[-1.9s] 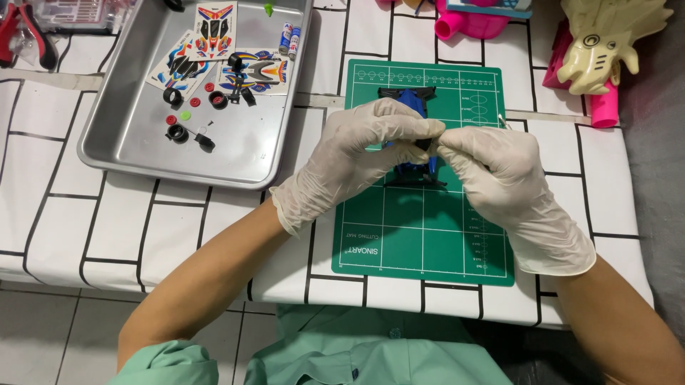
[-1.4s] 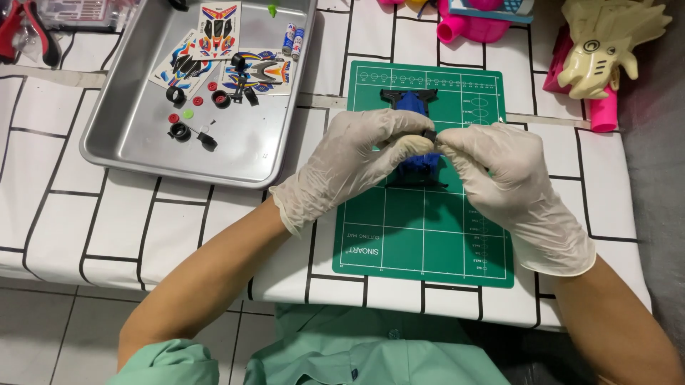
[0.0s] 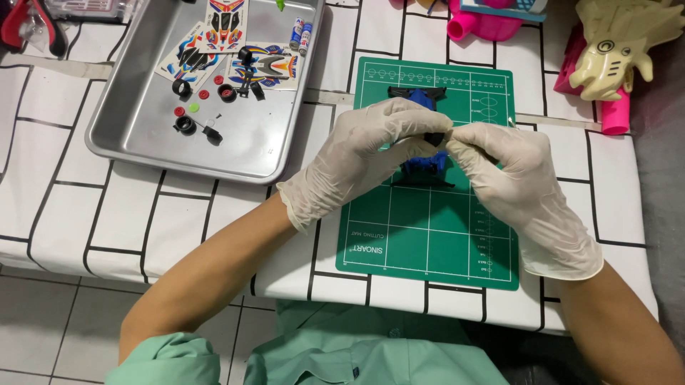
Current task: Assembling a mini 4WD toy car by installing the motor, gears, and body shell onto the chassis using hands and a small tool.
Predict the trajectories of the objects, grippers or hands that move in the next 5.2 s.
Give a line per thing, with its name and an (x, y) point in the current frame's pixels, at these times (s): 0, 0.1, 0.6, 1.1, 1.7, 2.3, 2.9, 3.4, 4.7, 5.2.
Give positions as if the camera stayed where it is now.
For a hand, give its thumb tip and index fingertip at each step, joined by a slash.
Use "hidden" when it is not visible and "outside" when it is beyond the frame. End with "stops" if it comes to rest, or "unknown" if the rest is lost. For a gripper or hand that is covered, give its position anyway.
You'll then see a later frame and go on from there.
blue car body shell: (422, 133) (422, 133) (422, 133) (422, 133) (422, 133) (422, 133) (421, 137) (429, 129) (430, 112) (417, 134)
black wheel hub: (435, 138) (435, 139) (437, 146) (436, 150) (440, 137) (457, 126) (473, 115) stops
left hand: (433, 155)/(447, 125) (415, 136)/(443, 131) (431, 152)/(444, 133) (422, 147)/(437, 136) (433, 147)/(444, 121) (436, 151)/(442, 135) (432, 191)/(428, 96) (426, 167)/(421, 113) (422, 124)/(412, 105) (389, 162)/(414, 113)
right hand: (449, 145)/(449, 144) (449, 146)/(443, 142) (453, 151)/(451, 148) (450, 150)/(437, 151) (450, 146)/(450, 146) (441, 148)/(443, 141) (479, 116)/(478, 115) stops

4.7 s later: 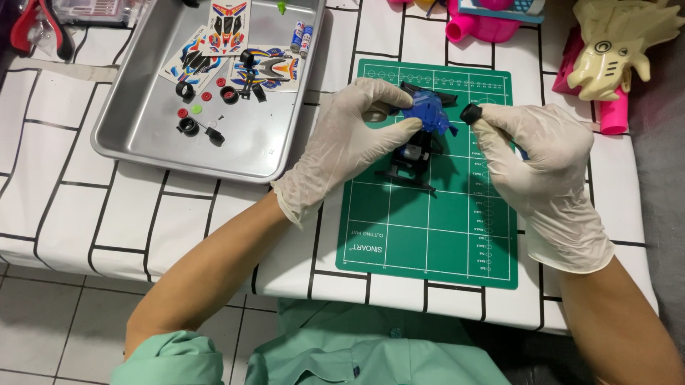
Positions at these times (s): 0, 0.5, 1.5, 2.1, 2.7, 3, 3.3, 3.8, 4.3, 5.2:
blue car body shell: (428, 112) (416, 134) (291, 41) (295, 48) stops
black wheel hub: (471, 113) (470, 113) (471, 113) (471, 112) (472, 112) (473, 112) (473, 112) (471, 113) (455, 131) (443, 144)
black rubber tire: (229, 95) (229, 95) (229, 95) (229, 95) (229, 95) (229, 95) (229, 95) (227, 83) (389, 100) (435, 141)
left hand: (420, 124)/(410, 105) (388, 161)/(413, 114) (281, 71)/(282, 30) (213, 121)/(206, 98) (199, 116)/(197, 98) (203, 117)/(199, 97) (212, 112)/(209, 97) (229, 91)/(231, 74) (384, 114)/(401, 91) (430, 159)/(440, 124)
right hand: (475, 115)/(475, 114) (474, 114)/(475, 110) (484, 114)/(478, 120) (484, 112)/(475, 114) (476, 112)/(476, 111) (477, 113)/(478, 118) (480, 113)/(478, 111) (477, 114)/(475, 110) (459, 129)/(461, 124) (449, 148)/(453, 143)

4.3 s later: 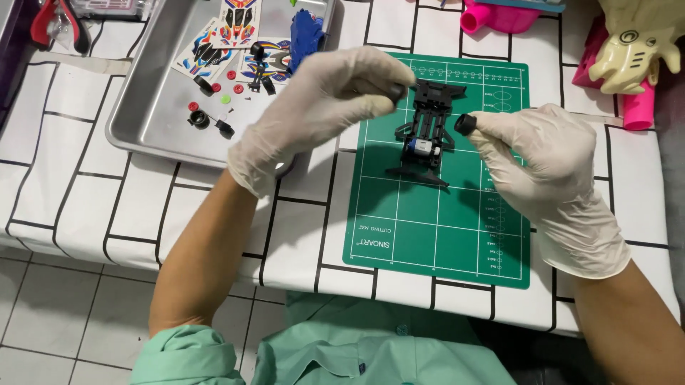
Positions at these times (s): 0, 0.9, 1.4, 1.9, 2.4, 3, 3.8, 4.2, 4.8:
black wheel hub: (466, 125) (453, 139) (457, 141) (456, 148) (457, 145) (459, 140) (447, 145) stops
black rubber tire: (397, 92) (444, 137) (449, 138) (447, 144) (449, 143) (453, 138) (444, 145) stops
left hand: (392, 106)/(410, 83) (439, 153)/(451, 118) (442, 150)/(453, 115) (441, 163)/(448, 124) (443, 158)/(448, 123) (447, 154)/(459, 117) (448, 168)/(451, 126) (448, 157)/(456, 128) (444, 158)/(455, 126)
right hand: (471, 123)/(472, 118) (459, 143)/(464, 138) (461, 143)/(463, 142) (459, 151)/(464, 147) (459, 149)/(464, 149) (463, 143)/(468, 144) (464, 144)/(459, 154) (457, 149)/(459, 151) (458, 146)/(457, 155)

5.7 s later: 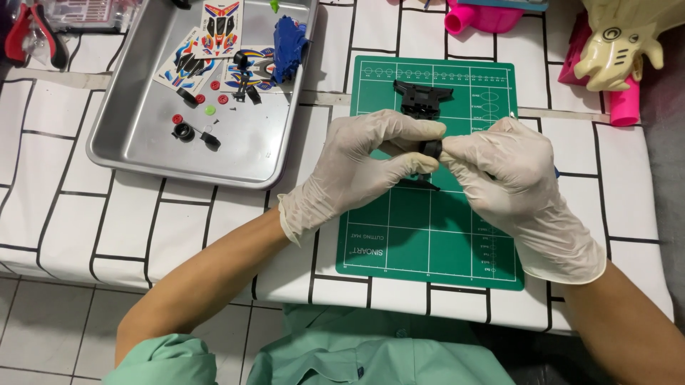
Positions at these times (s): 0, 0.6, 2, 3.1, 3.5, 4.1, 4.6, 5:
black wheel hub: (433, 150) (434, 147) (422, 171) (429, 171) (424, 188) (423, 188) (431, 166) (432, 159)
black rubber tire: (430, 150) (432, 147) (422, 171) (429, 171) (424, 188) (423, 188) (431, 166) (432, 159)
left hand: (437, 170)/(439, 130) (435, 163)/(441, 127) (421, 169)/(426, 155) (420, 197)/(432, 160) (418, 198)/(461, 154) (418, 197)/(461, 151) (432, 172)/(440, 146) (430, 176)/(432, 145)
right hand: (449, 147)/(446, 156) (446, 150)/(446, 155) (431, 176)/(431, 169) (440, 173)/(435, 166) (442, 184)/(436, 187) (442, 177)/(435, 189) (438, 168)/(436, 165) (451, 159)/(443, 163)

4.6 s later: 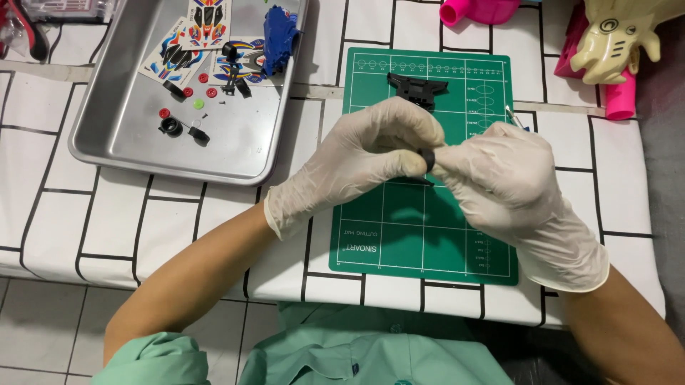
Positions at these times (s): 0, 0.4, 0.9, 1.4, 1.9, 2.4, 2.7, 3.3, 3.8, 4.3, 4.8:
black wheel hub: (426, 160) (427, 153) (426, 150) (412, 109) (432, 129) (460, 130) hidden hidden hidden hidden hidden
black rubber tire: (426, 160) (427, 153) (426, 150) (412, 109) (432, 129) (460, 130) hidden hidden hidden hidden hidden
thin metal axle: hidden hidden hidden (433, 119) (445, 123) (470, 106) (459, 108) (448, 141) (446, 163) (440, 163) (440, 161)
small green gear: (198, 104) (198, 104) (198, 104) (198, 104) (198, 104) hidden hidden hidden (346, 87) hidden hidden
left hand: (426, 167)/(434, 140) (425, 171)/(426, 138) (425, 161)/(428, 134) (417, 124)/(417, 80) (425, 142)/(433, 114) (263, 64)/(272, 72) (202, 111)/(204, 89) (190, 94)/(198, 81) (339, 79)/(356, 75) (420, 141)/(441, 134) (421, 149)/(436, 140)
right hand: (433, 162)/(430, 159) (446, 153)/(438, 157) (445, 147)/(442, 164) (449, 124)/(450, 118) (442, 128)/(451, 118) (464, 115)/(456, 110) (461, 117)/(456, 112) (465, 152)/(456, 143) (462, 165)/(451, 163) (463, 166)/(447, 162) (459, 158)/(452, 165)

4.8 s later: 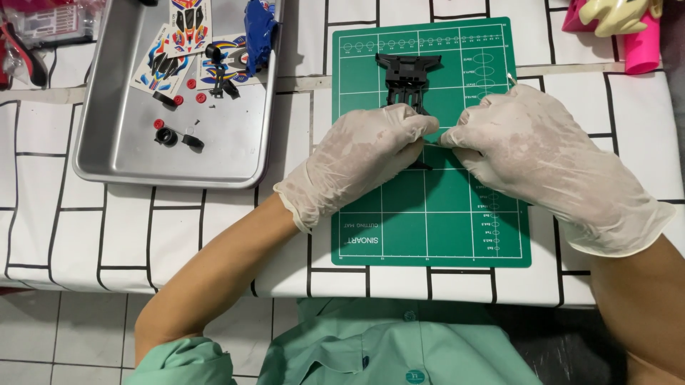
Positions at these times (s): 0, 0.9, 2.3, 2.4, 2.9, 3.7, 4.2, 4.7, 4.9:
black car chassis with motor: (408, 108) (405, 118) (398, 91) (397, 88) (391, 81) (392, 89) (391, 81) (389, 84) (387, 85)
thin metal axle: (439, 144) (432, 147) (421, 132) (422, 129) (416, 124) (410, 133) (409, 125) stops
left hand: (415, 135)/(430, 124) (408, 140)/(387, 80) (408, 129)/(402, 77) (407, 127)/(399, 75) (401, 122)/(393, 76) (400, 133)/(397, 83) (396, 120)/(395, 72) (399, 129)/(392, 79) (397, 130)/(393, 83)
right hand: (459, 140)/(452, 148) (455, 137)/(443, 146) (459, 128)/(425, 122) (445, 131)/(426, 123) (427, 122)/(422, 123) (421, 129)/(417, 126) (423, 123)/(417, 118) (418, 126)/(415, 123) (416, 127)/(413, 122)

